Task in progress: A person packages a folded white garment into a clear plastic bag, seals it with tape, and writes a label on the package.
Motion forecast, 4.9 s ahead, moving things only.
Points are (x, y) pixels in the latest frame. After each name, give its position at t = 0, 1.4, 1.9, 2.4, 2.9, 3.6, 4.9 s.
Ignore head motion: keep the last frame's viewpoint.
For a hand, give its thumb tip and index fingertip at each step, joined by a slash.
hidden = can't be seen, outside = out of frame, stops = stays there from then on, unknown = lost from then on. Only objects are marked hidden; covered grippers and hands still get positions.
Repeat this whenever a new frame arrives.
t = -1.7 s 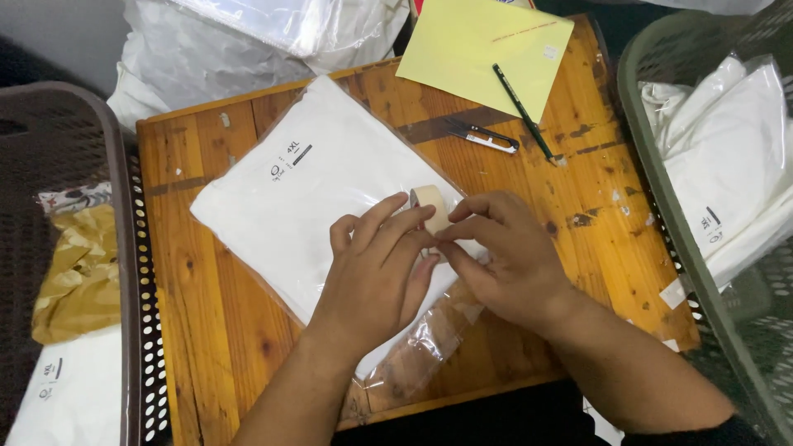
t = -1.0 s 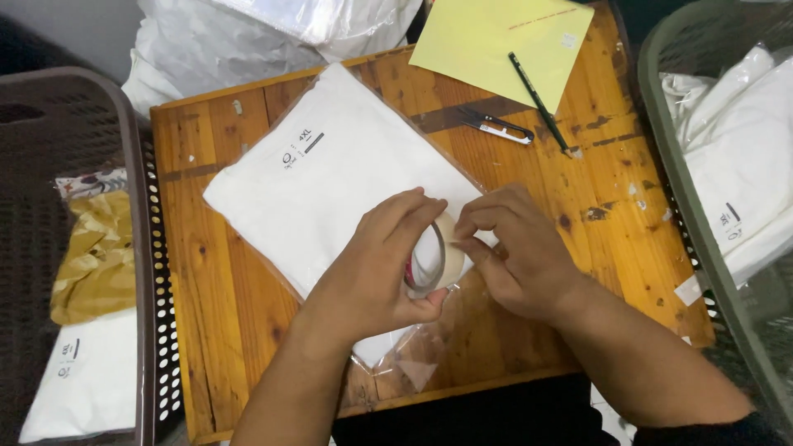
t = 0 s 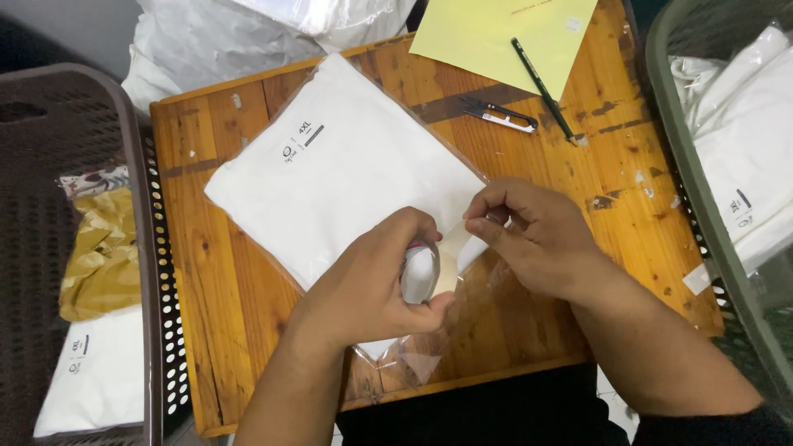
roll of masking tape: (429, 271) (423, 286) (396, 258) (389, 246) (400, 254) (396, 253) (603, 123)
black and white thread snips: (502, 115) (495, 118) (522, 139) (465, 220) (453, 234) (482, 185) (491, 155)
small strip of masking tape: hidden hidden hidden hidden hidden (408, 199) (368, 211)
left hand: (445, 304)/(435, 242) (454, 307)/(464, 223) (430, 284)/(426, 196) (422, 268)/(415, 182) (434, 280)/(430, 195) (429, 279)/(419, 178) (355, 202)/(325, 148)
right hand: (472, 223)/(475, 223) (506, 153)/(509, 125) (530, 151)/(526, 115) (467, 226)/(447, 211) (453, 242)/(434, 228) (483, 200)/(470, 179) (577, 157)/(606, 85)

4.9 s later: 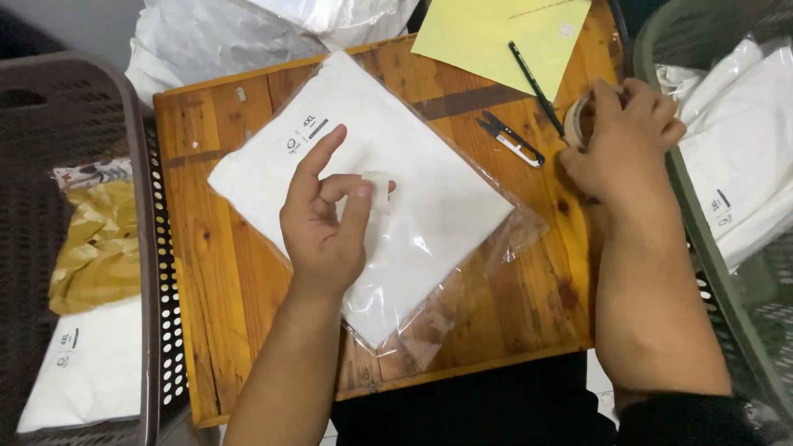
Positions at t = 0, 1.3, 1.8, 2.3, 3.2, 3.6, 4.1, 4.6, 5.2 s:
roll of masking tape: (592, 121) (606, 132) stops
dark green pencil: (538, 92) (421, 151) (420, 154) (422, 153) (426, 147) (478, 101) (490, 108) (492, 113) (527, 69)
small strip of masking tape: (377, 192) (428, 213) (417, 212) (420, 206) (420, 204) (421, 214) stops
left hand: (363, 185)/(336, 133) (412, 235)/(432, 194) (400, 221)/(403, 191) (397, 212)/(402, 193) (403, 211)/(408, 195) (420, 236)/(416, 211) (416, 252)/(407, 217) (416, 264)/(414, 226) (411, 211)/(428, 199)
right hand: (568, 153)/(594, 86) (436, 215)/(435, 208) (429, 193)/(437, 200) (430, 192)/(440, 197) (428, 190)/(441, 191) (446, 168)/(469, 141) (431, 193)/(481, 128) (429, 194)/(481, 132) (526, 138)/(511, 100)

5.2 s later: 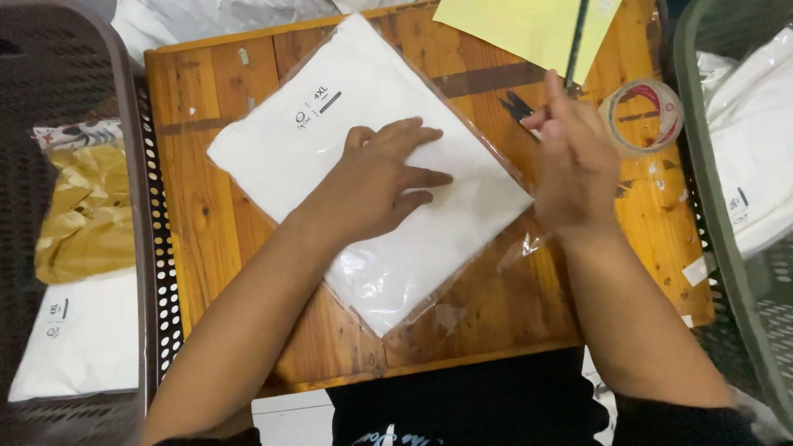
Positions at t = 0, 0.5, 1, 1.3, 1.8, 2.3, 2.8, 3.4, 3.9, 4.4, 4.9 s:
dark green pencil: (577, 43) (571, 119) (517, 147) (503, 167) (517, 176) (520, 185) (527, 198) (519, 197) (511, 196) (514, 198) (507, 204)
folded white garment in clear plastic bag: (369, 176) (356, 190) (347, 190) stops
left hand: (428, 193)/(447, 182) (426, 203)/(440, 172) (430, 200)/(439, 175) (430, 200)/(435, 171) (431, 206)/(437, 172) (410, 194)/(435, 176) (411, 200)/(431, 178) stops
right hand: (562, 122)/(551, 78) (501, 156)/(501, 148) (441, 187)/(438, 181) (431, 197)/(427, 184) (439, 201)/(437, 194) (440, 197)/(443, 198) (446, 209)/(444, 201) (439, 203)/(438, 202) (434, 205)/(431, 201) (440, 202)/(436, 202) (432, 204)/(433, 201)

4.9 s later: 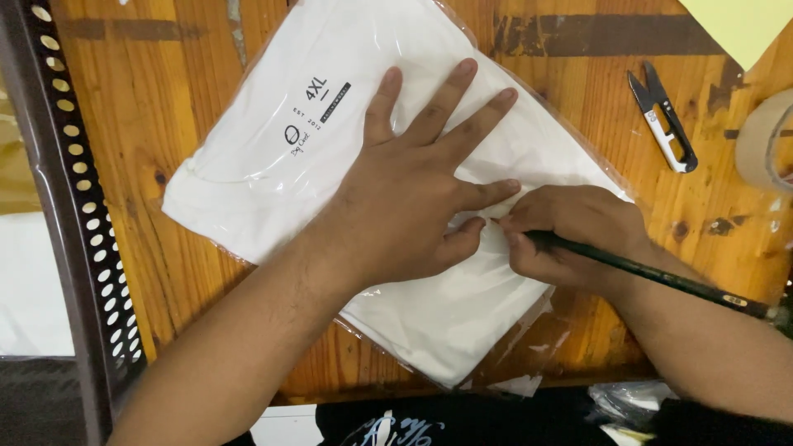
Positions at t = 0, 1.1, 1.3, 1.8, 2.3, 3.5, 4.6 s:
dark green pencil: (632, 268) (642, 259) (637, 258) (638, 260) (648, 254) (646, 261) (655, 251)
right hand: (507, 227)/(511, 226) (511, 224)/(511, 221) (508, 223)/(512, 221) (508, 225)/(510, 223) (519, 221)/(520, 214) (516, 219)/(517, 217) (518, 215)/(522, 208)

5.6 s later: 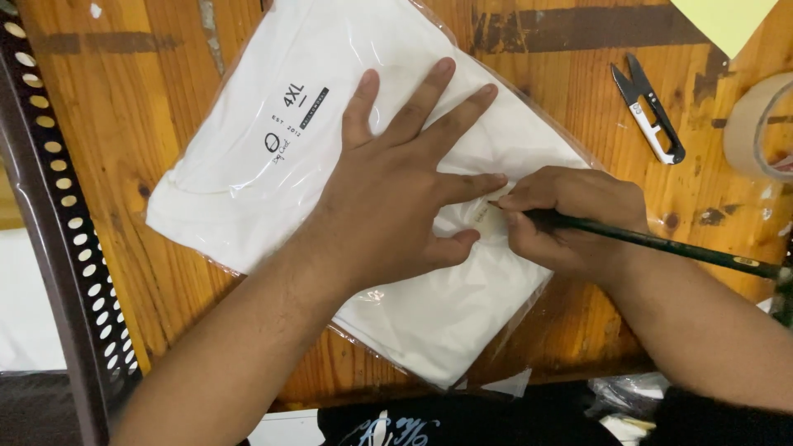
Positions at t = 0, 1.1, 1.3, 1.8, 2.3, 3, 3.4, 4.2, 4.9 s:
dark green pencil: (638, 238) (639, 230) (650, 229) (646, 228) (647, 229) (701, 217) (689, 255) (634, 280) (619, 281)
right hand: (510, 212)/(510, 205) (510, 206)/(509, 200) (521, 208)/(520, 200) (517, 200)/(513, 195) (519, 203)/(514, 196) (590, 180)/(587, 176) (555, 224)/(555, 219) (507, 236)/(510, 234) (500, 239)/(496, 232)

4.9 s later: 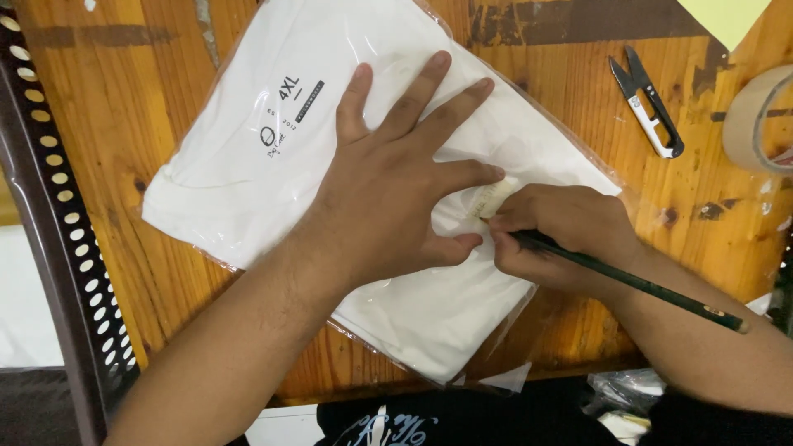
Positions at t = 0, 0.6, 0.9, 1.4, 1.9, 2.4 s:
dark green pencil: (617, 274) (613, 278) (641, 274) (619, 272) (620, 269) (628, 271)
right hand: (498, 233)/(494, 226) (500, 234)/(496, 230) (514, 225)/(514, 223) (506, 232)/(501, 225) (499, 227)/(498, 222) (507, 225)/(508, 222)

